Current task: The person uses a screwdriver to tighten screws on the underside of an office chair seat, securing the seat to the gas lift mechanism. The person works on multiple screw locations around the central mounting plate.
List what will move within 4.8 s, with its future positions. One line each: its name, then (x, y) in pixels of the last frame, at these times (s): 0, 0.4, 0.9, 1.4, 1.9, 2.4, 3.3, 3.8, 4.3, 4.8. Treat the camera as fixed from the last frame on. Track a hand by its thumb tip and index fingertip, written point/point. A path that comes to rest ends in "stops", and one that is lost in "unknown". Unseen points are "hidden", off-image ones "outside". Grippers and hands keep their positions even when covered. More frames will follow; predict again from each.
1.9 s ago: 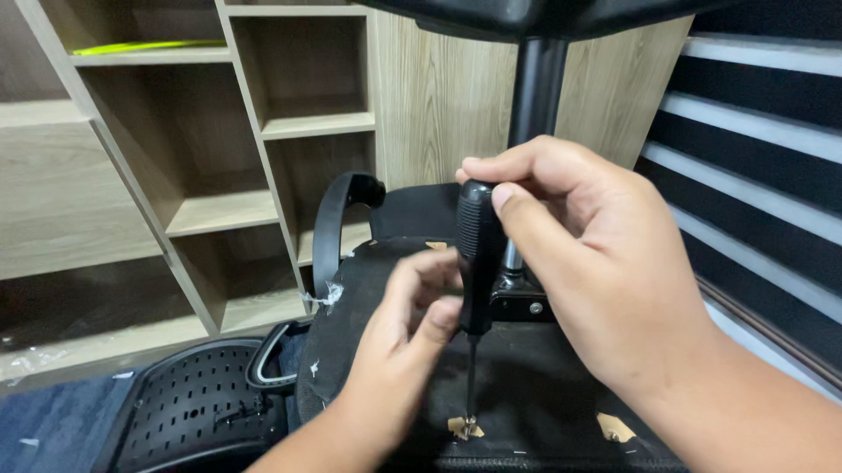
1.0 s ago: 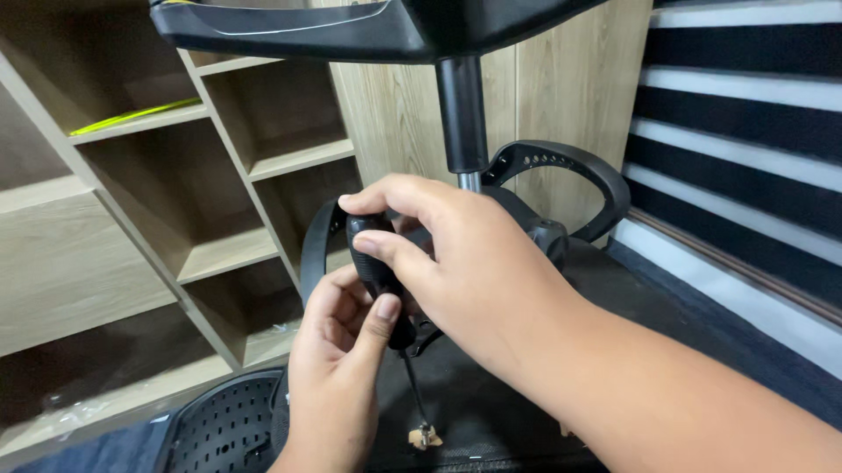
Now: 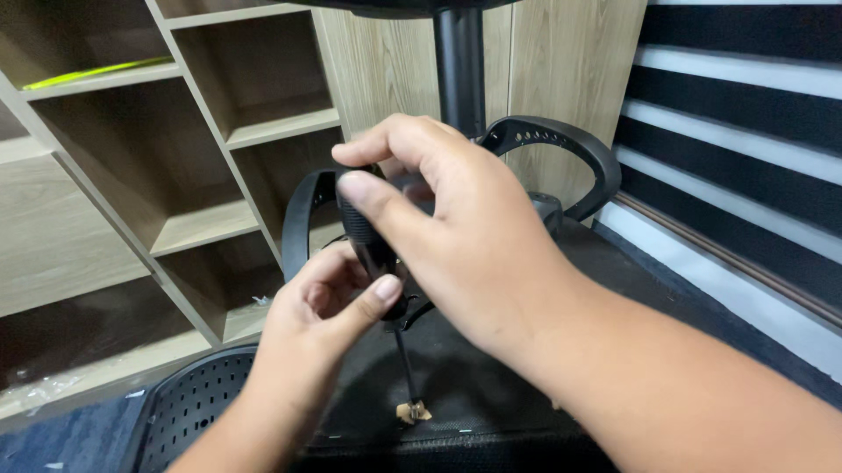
black-handled screwdriver: (383, 276) (384, 274) (390, 276) (411, 273) (393, 269) (391, 282) (393, 228) (363, 249) (365, 251) (402, 270)
left hand: (393, 284)/(393, 254) (414, 289)/(400, 258) (395, 296)/(383, 242) (404, 287)/(400, 239) (416, 286)/(407, 240) (408, 295)/(406, 267) (404, 286)/(441, 305) (397, 278)/(432, 304) (396, 278)/(444, 288) (406, 280)/(424, 242)
right hand: (354, 192)/(347, 162) (345, 186)/(338, 181) (362, 199)/(333, 174) (363, 204)/(366, 172) (365, 206)/(362, 178) (346, 232)/(371, 190) (333, 216)/(364, 197) (353, 217)/(352, 183) (350, 216)/(353, 182) (377, 199)/(371, 179)

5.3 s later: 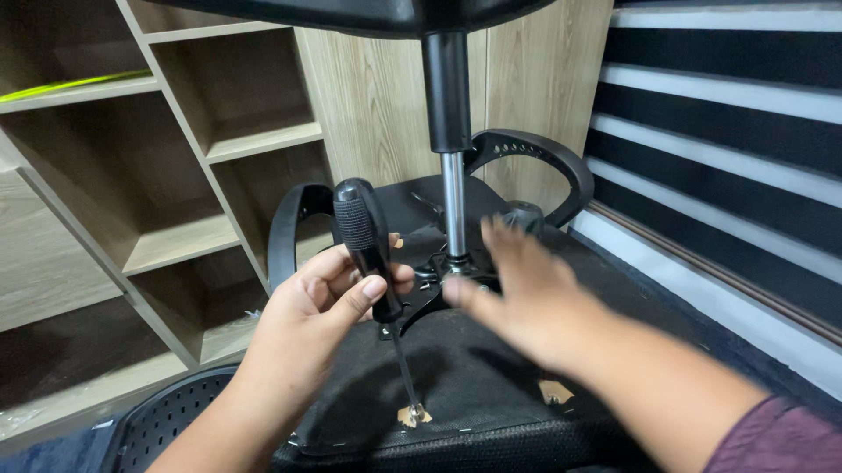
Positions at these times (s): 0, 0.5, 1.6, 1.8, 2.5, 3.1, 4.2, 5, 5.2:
black-handled screwdriver: (378, 279) (379, 278) (376, 284) (381, 286) (377, 280) (385, 281) (375, 294) (385, 288) (376, 299)
left hand: (381, 281)/(396, 257) (378, 281)/(391, 253) (395, 290)/(377, 248) (375, 285)/(376, 253) (391, 295)/(386, 271) (386, 289)/(376, 257) (391, 303)/(383, 264) (388, 298)/(392, 259) (410, 318)/(401, 273)
right hand: (445, 290)/(493, 220) (464, 361)/(496, 310) (348, 218)/(351, 192) (360, 209)/(355, 193) (348, 220)/(340, 203) (351, 215)/(349, 196) (345, 234)/(344, 213) (361, 228)/(343, 206) (346, 250)/(339, 223)

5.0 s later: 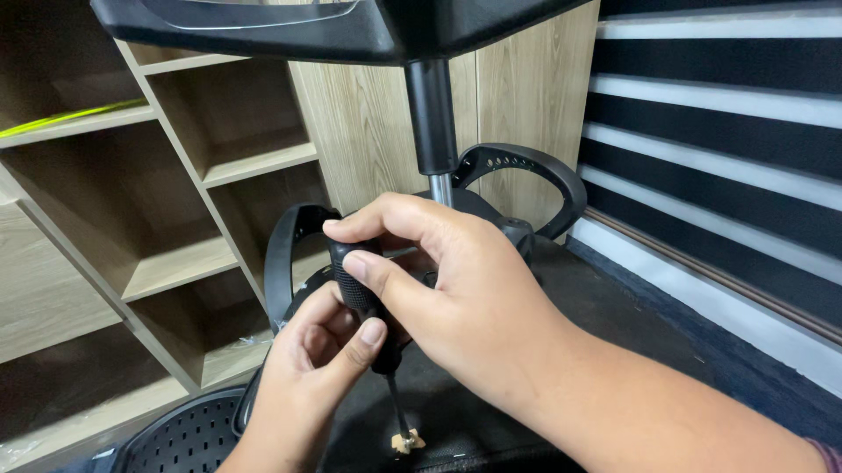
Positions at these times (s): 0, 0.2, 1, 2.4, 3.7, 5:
left hand: (380, 327)/(384, 287) (403, 345)/(393, 300) (388, 347)/(379, 306) (388, 327)/(378, 288) (390, 339)/(387, 321) (399, 340)/(406, 323)
right hand: (347, 267)/(330, 245) (332, 289)/(326, 262) (344, 282)/(340, 256) (342, 272)/(342, 244) (349, 276)/(342, 251) (348, 266)/(349, 241)

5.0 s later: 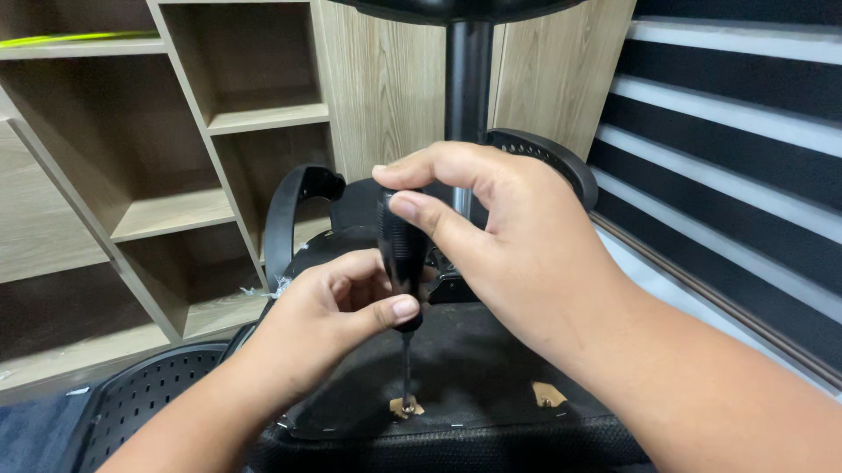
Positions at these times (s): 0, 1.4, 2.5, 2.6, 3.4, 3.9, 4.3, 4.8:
left hand: (417, 303)/(424, 289) (406, 286)/(409, 266) (428, 320)/(424, 287) (418, 303)/(420, 258) (426, 321)/(415, 299) (426, 333)/(412, 313) (432, 331)/(431, 293) (414, 313)/(427, 273)
right hand: (392, 210)/(393, 185) (417, 207)/(412, 187) (396, 231)/(410, 206) (410, 217)/(404, 196) (395, 228)/(406, 200) (399, 227)/(417, 212) (401, 224)/(416, 210) (399, 235)/(409, 207)

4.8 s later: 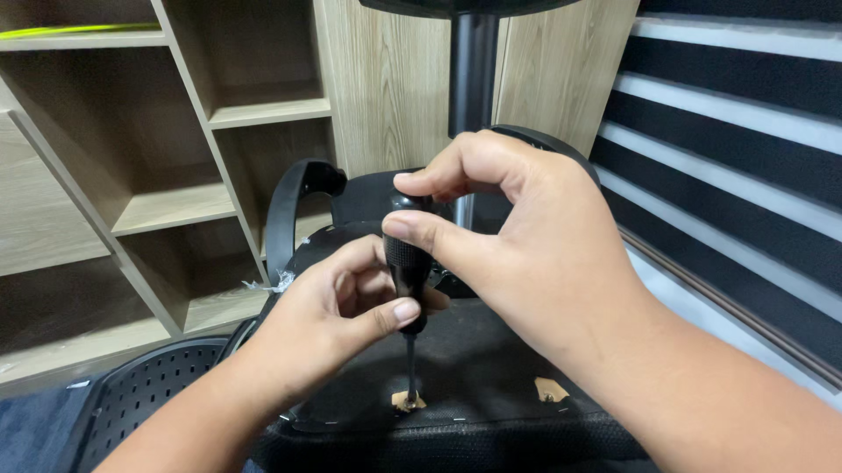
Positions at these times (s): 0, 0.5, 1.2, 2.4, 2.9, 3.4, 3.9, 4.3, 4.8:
left hand: (413, 308)/(426, 268) (415, 299)/(413, 269) (413, 308)/(424, 290) (419, 321)/(407, 311) (432, 330)/(420, 300) (429, 328)/(403, 304) (427, 331)/(400, 306) stops
right hand: (396, 229)/(407, 200) (402, 217)/(389, 189) (421, 222)/(394, 180) (393, 239)/(398, 187) (405, 223)/(388, 169) (406, 224)/(389, 170) (407, 226)/(391, 172) (410, 227)/(389, 179) (402, 232)/(393, 184)

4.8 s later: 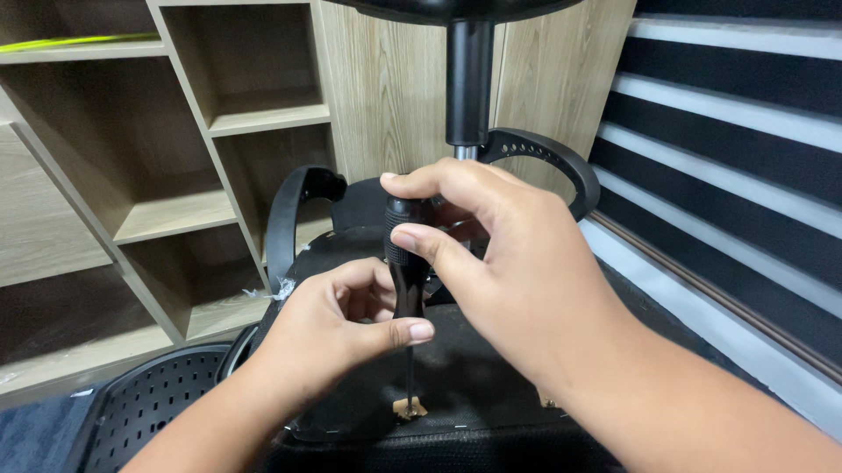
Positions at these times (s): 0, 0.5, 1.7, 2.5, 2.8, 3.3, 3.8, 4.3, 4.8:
black-handled screwdriver: (409, 290) (412, 299) (411, 274) (411, 268) (413, 268) (410, 260) (411, 292) (492, 236) (655, 229)
left hand: (424, 334)/(404, 314) (414, 333)/(428, 313) (424, 342)/(412, 312) (424, 337)/(411, 305) (425, 338)/(412, 308) (420, 334)/(414, 303) (416, 331)/(422, 315) (421, 401)/(432, 365) (456, 398)/(469, 341)
right hand: (402, 238)/(393, 191) (378, 260)/(393, 210) (392, 287)/(383, 193) (399, 283)/(387, 183) (397, 282)/(388, 185) (394, 272)/(386, 186) (388, 252)/(386, 198) (492, 185)/(512, 140) (672, 161)/(716, 109)

